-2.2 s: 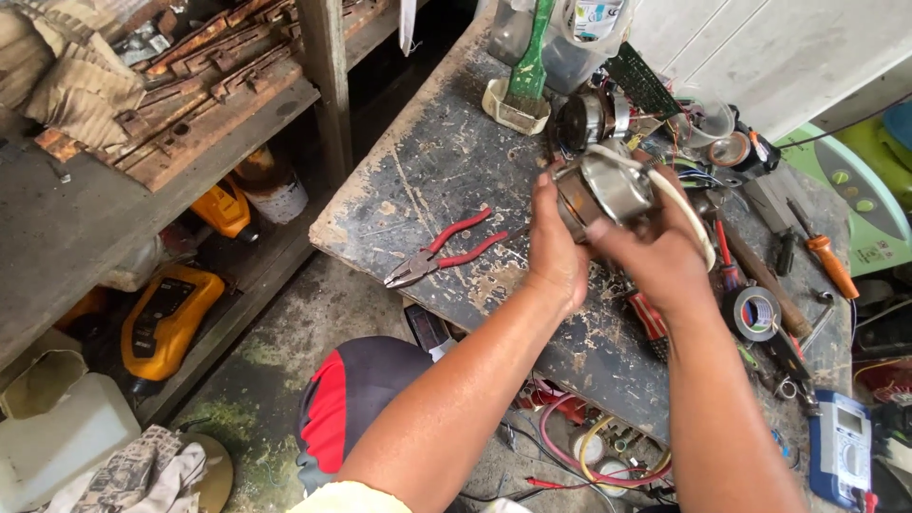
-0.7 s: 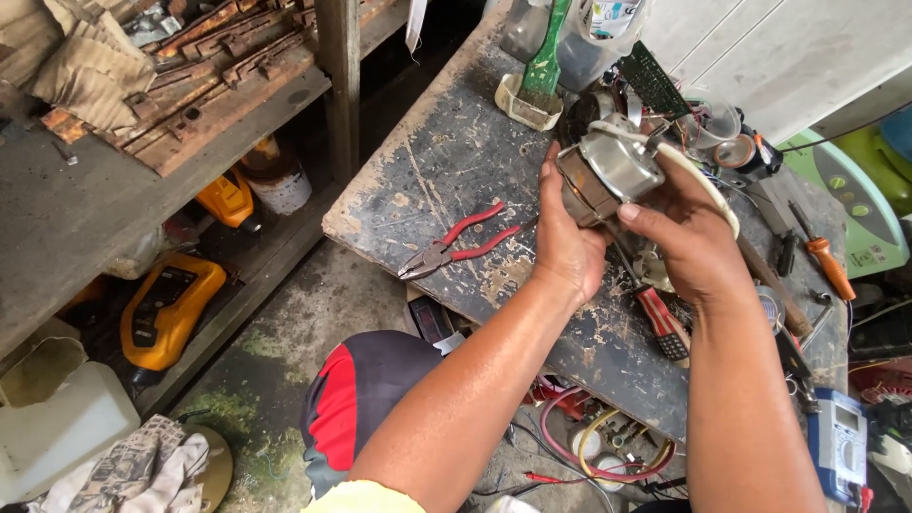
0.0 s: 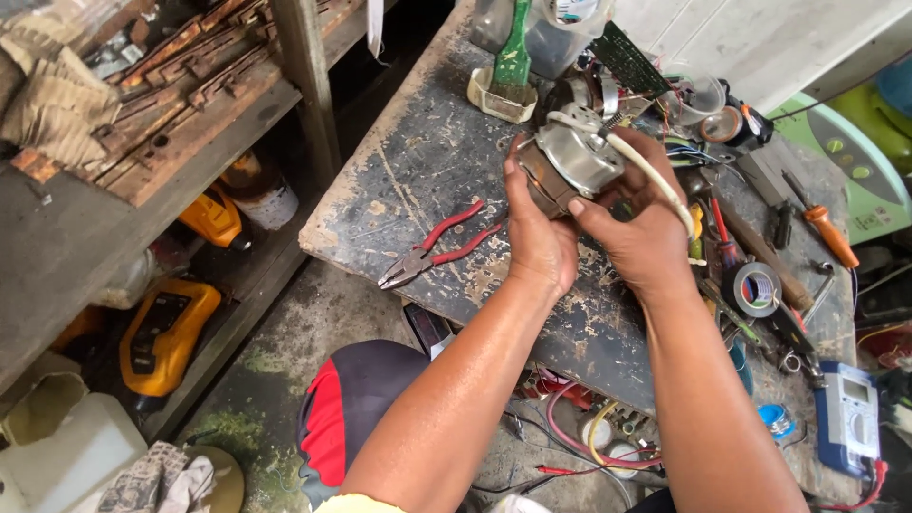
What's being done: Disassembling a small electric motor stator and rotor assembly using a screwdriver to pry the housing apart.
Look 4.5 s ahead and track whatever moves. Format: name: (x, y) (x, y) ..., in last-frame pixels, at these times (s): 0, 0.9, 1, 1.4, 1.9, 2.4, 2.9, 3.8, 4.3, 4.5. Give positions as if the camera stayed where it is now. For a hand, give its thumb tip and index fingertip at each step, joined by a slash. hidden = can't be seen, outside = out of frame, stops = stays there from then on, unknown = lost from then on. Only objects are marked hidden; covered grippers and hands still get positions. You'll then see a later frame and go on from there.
small electric motor with white cable: (564, 165) (571, 160) (572, 160) (585, 169) (614, 160) (618, 158) (606, 145) (592, 157) (582, 137) (587, 130)
silver motor end cover: (580, 151) (587, 146) (590, 146) (619, 164) (655, 160) (660, 155) (644, 136) (621, 143) (600, 122) (606, 120)
left hand: (506, 163)/(525, 130) (515, 153)/(540, 138) (516, 148)/(539, 131) (546, 150)/(544, 118) (578, 165)/(564, 115) (578, 168)/(561, 117) (564, 155)/(538, 109) (551, 142)/(525, 109) (516, 135)/(543, 131) (552, 110)/(563, 119)
right hand: (575, 202)/(611, 135) (568, 197)/(624, 129) (565, 198)/(623, 129) (580, 210)/(614, 149) (617, 204)/(611, 150) (630, 197)/(644, 135) (616, 187)/(635, 115) (590, 196)/(629, 130) (593, 178)/(634, 118) (596, 170)/(640, 120)

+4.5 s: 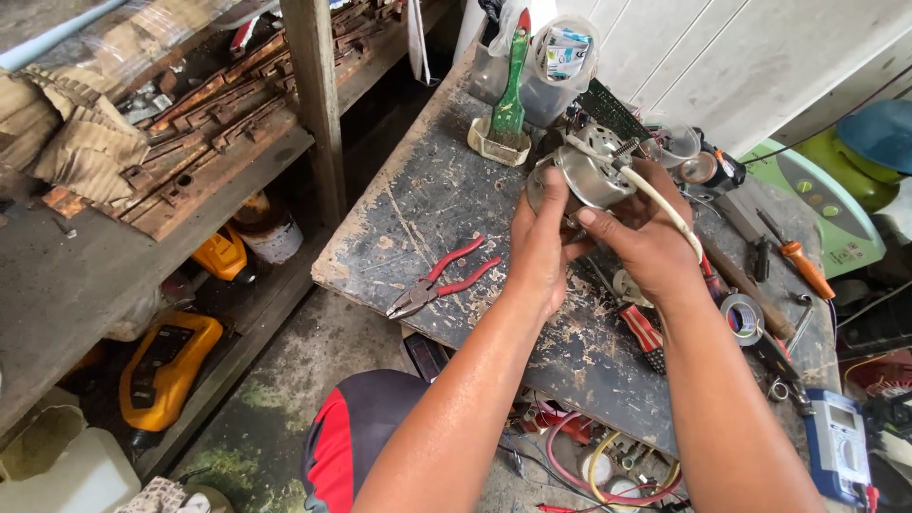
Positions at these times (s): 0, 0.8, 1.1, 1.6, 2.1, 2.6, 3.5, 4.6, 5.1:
small electric motor with white cable: (580, 175) (604, 222) (599, 227) (592, 220) (594, 223) (573, 224) (572, 225) (547, 213) (508, 187)
silver motor end cover: (597, 167) (614, 214) (608, 218) (597, 211) (603, 220) (584, 224) (584, 229) (565, 218) (525, 190)
left hand: (551, 160)/(558, 165) (576, 196)/(589, 206) (567, 192)/(582, 230) (560, 193)/(565, 219) (598, 189)/(572, 225) (577, 199)/(537, 218) (596, 202)/(542, 216) (583, 197)/(502, 192) (543, 179)/(459, 173)
right hand: (589, 210)/(627, 166) (584, 93)/(597, 154) (573, 184)/(580, 195) (627, 167)/(616, 181) (624, 160)/(606, 189) (614, 165)/(596, 198) (609, 176)/(603, 171) (553, 138)/(546, 136) (501, 102)/(534, 57)

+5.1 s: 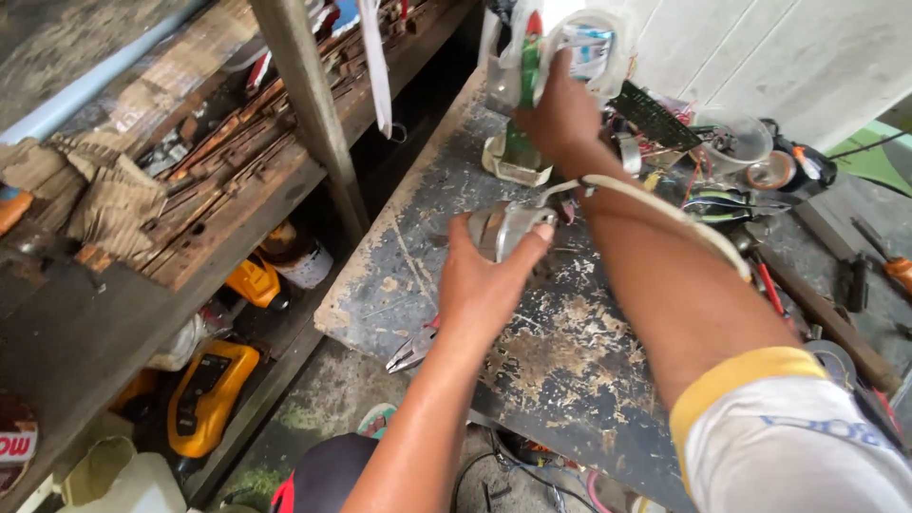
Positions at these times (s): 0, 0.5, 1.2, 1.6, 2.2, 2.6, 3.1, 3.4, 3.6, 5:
small electric motor with white cable: (509, 234) (508, 236) (541, 249) (536, 246) (500, 222) (509, 224) (512, 222) (514, 220) (507, 216) (526, 230)
silver motor end cover: (529, 237) (528, 239) (562, 255) (557, 253) (524, 227) (532, 232) (533, 230) (539, 227) (531, 223) (539, 225)
green paintbrush with red tip: (529, 88) (657, 199) (770, 211) (761, 207) (542, 138) (568, 142) (667, 184) (631, 207) (646, 156) (561, 98)
left hand: (543, 230)/(459, 215) (557, 224)/(476, 223) (584, 257)/(524, 237) (568, 236)/(505, 223) (532, 208)/(475, 196) (546, 218)/(486, 199) (563, 224)/(482, 193) (555, 209)/(477, 191) (543, 206)/(478, 190) (513, 199)/(487, 212)
right hand: (519, 118)/(554, 65) (632, 208)/(627, 212) (706, 190)/(714, 206) (700, 182)/(723, 209) (545, 153)/(537, 133) (552, 154)/(557, 133) (663, 170)/(654, 176) (597, 207)/(604, 208) (606, 153)/(614, 158) (545, 97)/(564, 117)

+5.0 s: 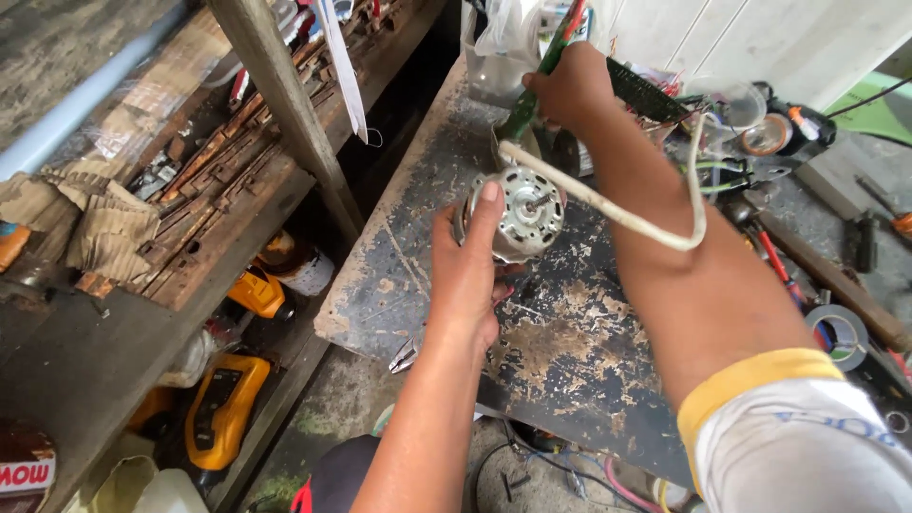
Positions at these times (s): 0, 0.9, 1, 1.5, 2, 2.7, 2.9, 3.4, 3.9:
small electric motor with white cable: (510, 217) (537, 223) (541, 230) (600, 279) (609, 288) (595, 288) (585, 284) (586, 290) (455, 224)
silver motor end cover: (523, 211) (552, 218) (562, 229) (636, 281) (646, 297) (650, 297) (631, 298) (630, 310) (709, 326)
green paintbrush with red tip: (542, 78) (547, 99) stops
left hand: (491, 187)/(472, 202) (503, 197)/(496, 218) (520, 202)/(499, 214) (613, 252)/(551, 215) (631, 284)/(602, 235) (617, 275)/(594, 236) (613, 280)/(587, 235) (614, 281)/(588, 247) (447, 184)/(450, 191)
right hand: (525, 80)/(547, 98) (596, 206)/(592, 167) (568, 295)/(604, 178) (604, 324)/(646, 237) (605, 335)/(647, 248) (619, 323)/(658, 257) (593, 335)/(628, 263) (571, 340)/(603, 265) (682, 366)/(695, 279)

